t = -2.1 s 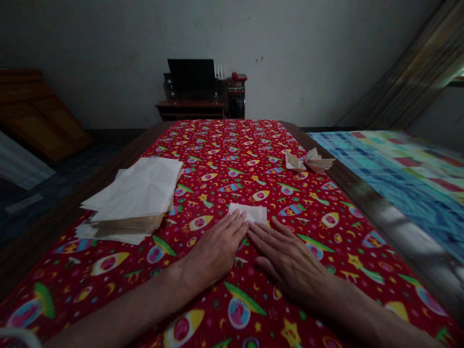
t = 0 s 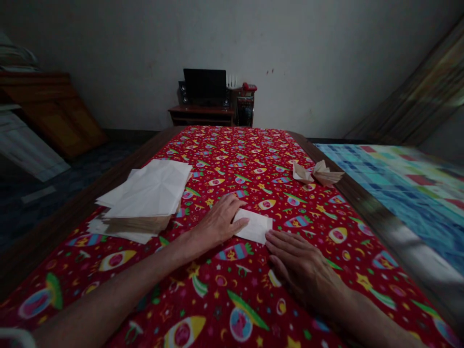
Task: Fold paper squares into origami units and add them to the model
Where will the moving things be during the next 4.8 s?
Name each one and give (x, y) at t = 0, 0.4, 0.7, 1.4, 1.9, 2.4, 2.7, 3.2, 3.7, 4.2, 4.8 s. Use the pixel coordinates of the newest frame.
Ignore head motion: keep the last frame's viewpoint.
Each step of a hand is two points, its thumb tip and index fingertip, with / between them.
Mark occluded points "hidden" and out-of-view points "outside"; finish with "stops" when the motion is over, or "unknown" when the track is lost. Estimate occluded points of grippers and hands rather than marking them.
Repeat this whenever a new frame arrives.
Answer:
small folded white paper: (252, 225) (253, 227) (252, 227) (260, 213) (247, 224) stops
left hand: (246, 219)/(247, 209) (245, 222)/(246, 215) (241, 220)/(245, 215) (249, 219)/(257, 209) (237, 249)/(240, 247) (238, 237)/(232, 245) (237, 238)/(226, 244) (235, 239)/(225, 244) (234, 237)/(242, 222) (236, 244)/(247, 238) (241, 250)/(249, 239)
right hand: (274, 258)/(261, 247) (273, 241)/(273, 223) (270, 239)/(274, 228) (277, 226)/(275, 231) (259, 248)/(255, 250) (265, 241)/(262, 243) (265, 254)/(253, 250) (264, 253)/(253, 243) (264, 252)/(254, 247) (280, 240)/(266, 230) (271, 261)/(260, 255)

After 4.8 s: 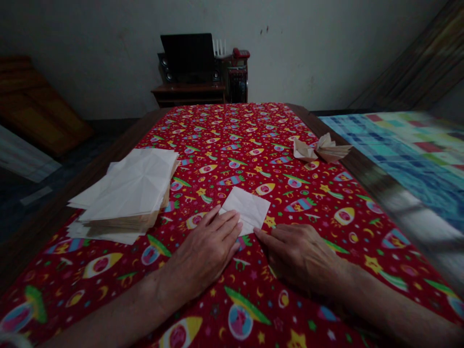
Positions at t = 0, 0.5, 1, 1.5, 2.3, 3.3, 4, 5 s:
left hand: (238, 242)/(247, 229) (246, 254)/(258, 232) (233, 253)/(246, 234) (214, 257)/(228, 240) (234, 243)/(246, 233) (225, 232)/(236, 227) (223, 243)/(240, 235) (224, 249)/(245, 237)
right hand: (272, 249)/(260, 243) (272, 247)/(259, 240) (272, 247)/(261, 243) (271, 246)/(260, 242) (270, 243)/(260, 241) (267, 239)/(267, 242) (254, 230)/(251, 234) (248, 219)/(258, 223)

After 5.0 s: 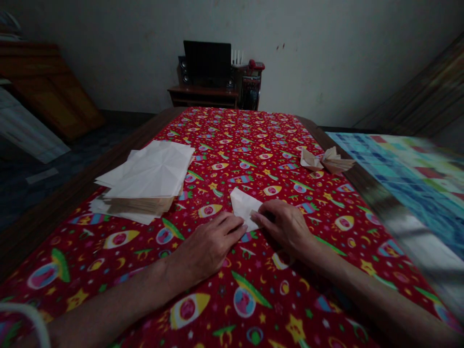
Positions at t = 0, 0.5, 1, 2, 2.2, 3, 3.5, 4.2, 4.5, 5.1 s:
small folded white paper: (246, 209) (245, 209) (245, 208) (249, 210) (246, 205) (252, 210) stops
left hand: (231, 239)/(252, 230) (230, 243)/(253, 231) (231, 243)/(252, 236) (231, 243)/(255, 233) (231, 243)/(254, 235) (229, 233)/(253, 226) (248, 223)/(254, 220) (247, 220)/(256, 186) (246, 219)/(254, 186) (246, 219)/(249, 196)
right hand: (255, 216)/(263, 220) (255, 216)/(264, 220) (259, 221)/(252, 213) (264, 250)/(256, 224) (252, 253)/(244, 219) (273, 251)/(265, 222) (270, 224)/(273, 221) (271, 224)/(274, 216) (270, 223)/(274, 214) (271, 224)/(272, 211)

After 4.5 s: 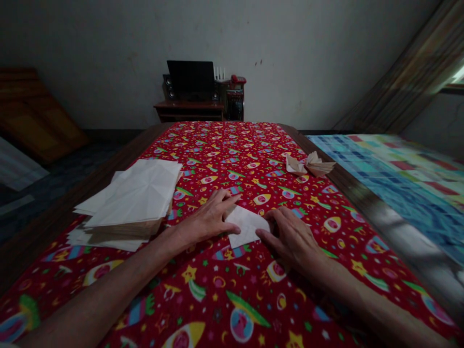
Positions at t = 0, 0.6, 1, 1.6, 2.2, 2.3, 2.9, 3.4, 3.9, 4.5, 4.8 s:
left hand: (238, 232)/(244, 197) (238, 232)/(239, 208) (238, 231)/(236, 209) (237, 230)/(237, 202) (238, 230)/(231, 208) (238, 230)/(231, 208) (237, 231)/(231, 211) (237, 223)/(236, 215) (238, 226)/(246, 224) (243, 258)/(256, 232) (242, 256)/(250, 232)
right hand: (263, 233)/(266, 223) (263, 234)/(263, 221) (262, 233)/(264, 218) (262, 233)/(261, 219) (263, 233)/(268, 226) (263, 233)/(267, 225) (263, 233)/(262, 219) (262, 230)/(259, 232) (259, 240)/(252, 235) (257, 250)/(254, 242) (263, 247)/(264, 254)

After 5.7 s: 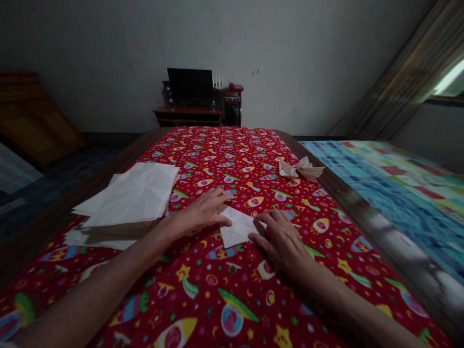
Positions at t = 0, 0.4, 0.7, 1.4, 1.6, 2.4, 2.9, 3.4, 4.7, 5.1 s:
small folded white paper: (238, 226) (239, 224) (241, 219) (237, 224) (236, 223) (235, 221) (238, 218) (234, 215) (229, 221) (229, 219)
left hand: (229, 221)/(235, 199) (228, 219)/(236, 197) (228, 210)/(236, 196) (222, 235)/(223, 235) (222, 235)/(223, 236) (218, 223)/(211, 229) (227, 236)/(244, 228) (241, 250)/(249, 229) (201, 234)/(211, 221) (200, 233)/(212, 220)
right hand: (255, 234)/(256, 228) (255, 234)/(255, 219) (259, 218)/(262, 224) (258, 233)/(257, 236) (258, 234)/(255, 236) (255, 220)/(261, 226) (255, 220)/(263, 227) (256, 230)/(243, 213) (241, 231)/(243, 233) (242, 230)/(240, 231)

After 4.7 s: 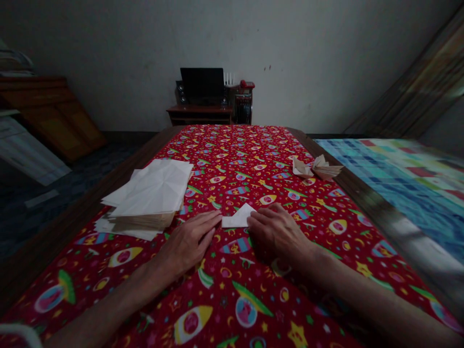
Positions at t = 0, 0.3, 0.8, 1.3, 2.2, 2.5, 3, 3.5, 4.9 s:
small folded white paper: (241, 217) (241, 216) (240, 207) (244, 203) (249, 222) (249, 224) (251, 227) stops
left hand: (214, 229)/(224, 217) (213, 227)/(224, 216) (236, 220)/(235, 205) (242, 213)/(246, 212) (245, 213)/(247, 218) (247, 215)/(249, 222) (239, 219)/(251, 211) (242, 231)/(250, 225) (240, 230)/(241, 232)
right hand: (253, 228)/(254, 230) (254, 227)/(252, 229) (257, 218)/(256, 221) (255, 215)/(256, 214) (261, 218)/(256, 220) (261, 222)/(257, 215) (260, 223)/(257, 220) (268, 235)/(260, 231) (265, 233)/(265, 239)

